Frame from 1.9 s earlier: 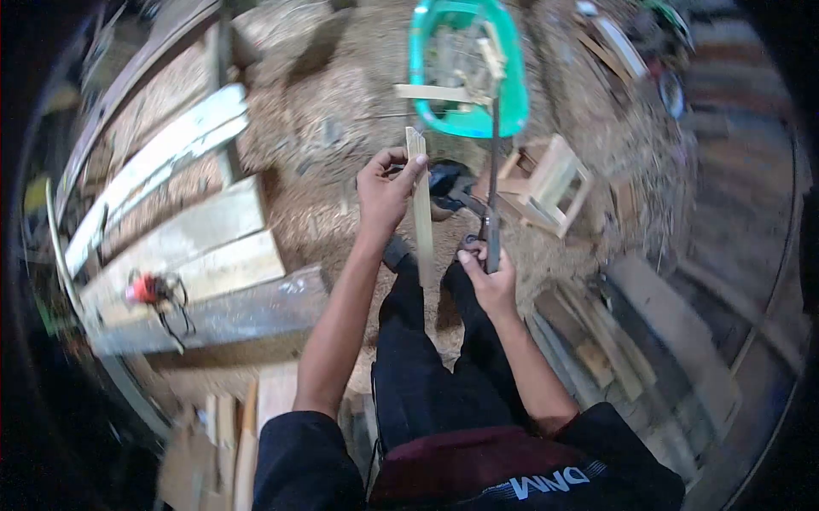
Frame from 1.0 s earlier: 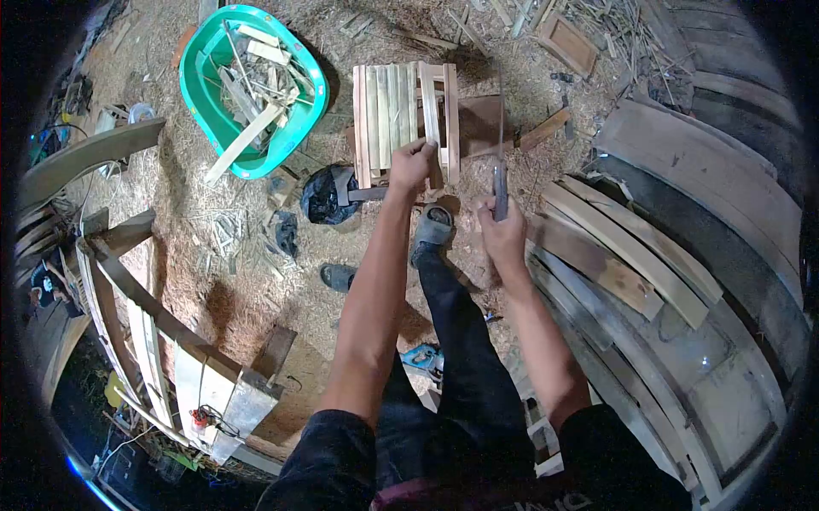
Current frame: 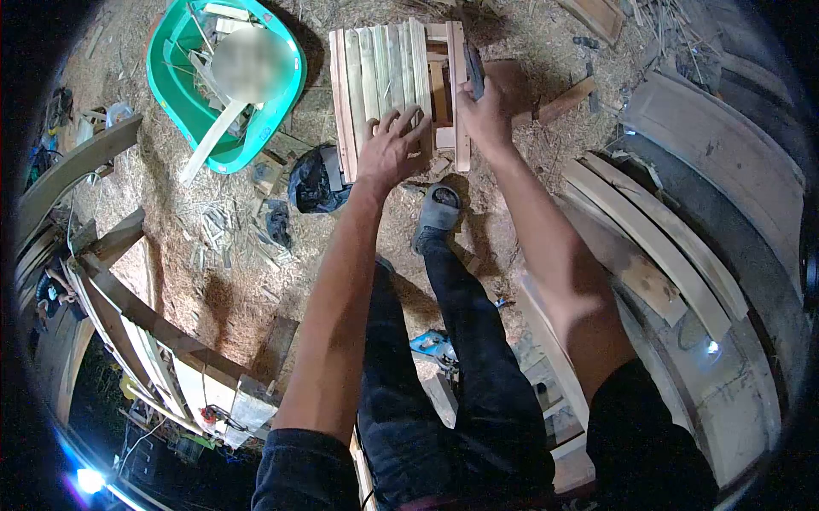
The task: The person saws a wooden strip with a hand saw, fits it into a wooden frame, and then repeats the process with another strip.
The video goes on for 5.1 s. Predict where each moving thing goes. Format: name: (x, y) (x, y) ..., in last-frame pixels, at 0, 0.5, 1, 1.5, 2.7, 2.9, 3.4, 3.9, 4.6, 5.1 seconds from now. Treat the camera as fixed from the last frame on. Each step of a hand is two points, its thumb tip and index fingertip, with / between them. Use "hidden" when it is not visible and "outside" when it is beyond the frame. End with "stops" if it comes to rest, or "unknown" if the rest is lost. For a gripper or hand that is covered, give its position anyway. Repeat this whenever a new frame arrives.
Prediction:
hand saw: (468, 54) (462, 65) (451, 47) (431, 31) (181, 387) (184, 393) (187, 383) (192, 374) stops
pale wooden strip: (421, 83) (421, 83) (419, 80) (418, 78) (204, 421) (201, 403) (187, 388) stops
left hand: (422, 160)/(429, 116) (421, 162)/(426, 119) (420, 160)/(426, 120) (418, 165)/(416, 129) (196, 407)/(183, 404) (197, 392)/(185, 386) (197, 379)/(183, 383) (200, 371)/(183, 372) stops
right hand: (458, 88)/(469, 85) (451, 103)/(464, 103) (442, 92)/(455, 89) (425, 86)/(438, 71) (213, 414)/(224, 412) (208, 412)/(221, 414) (198, 397)/(209, 395) (201, 387)/(211, 383) stops

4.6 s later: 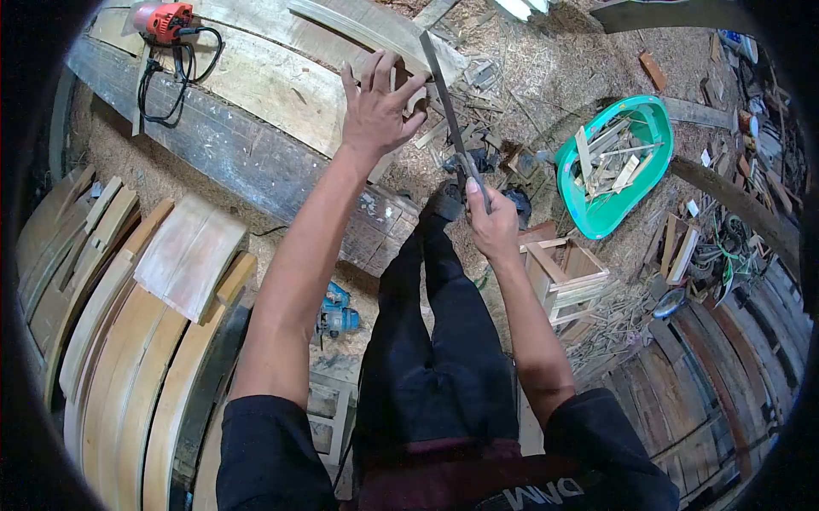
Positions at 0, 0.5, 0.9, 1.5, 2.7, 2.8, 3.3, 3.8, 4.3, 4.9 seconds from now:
hand saw: (453, 125) (454, 125) (455, 109) (449, 104) (444, 96) (449, 107) (445, 98) (450, 108) (450, 109) (446, 98)
left hand: (419, 110)/(427, 73) (418, 110)/(426, 71) (418, 111)/(426, 73) (423, 110)/(427, 75) (420, 110)/(424, 72) (420, 110)/(425, 73) (420, 110)/(424, 72) (420, 109)/(419, 69) (421, 105)/(417, 63) (376, 15)/(327, 3)
right hand: (469, 185)/(475, 212) (472, 181)/(478, 209) (473, 168)/(477, 197) (468, 161)/(472, 189) (463, 154)/(468, 185) (466, 166)/(471, 195) (465, 163)/(471, 192) (466, 167)/(472, 195) (463, 162)/(469, 189) (464, 158)/(468, 185)

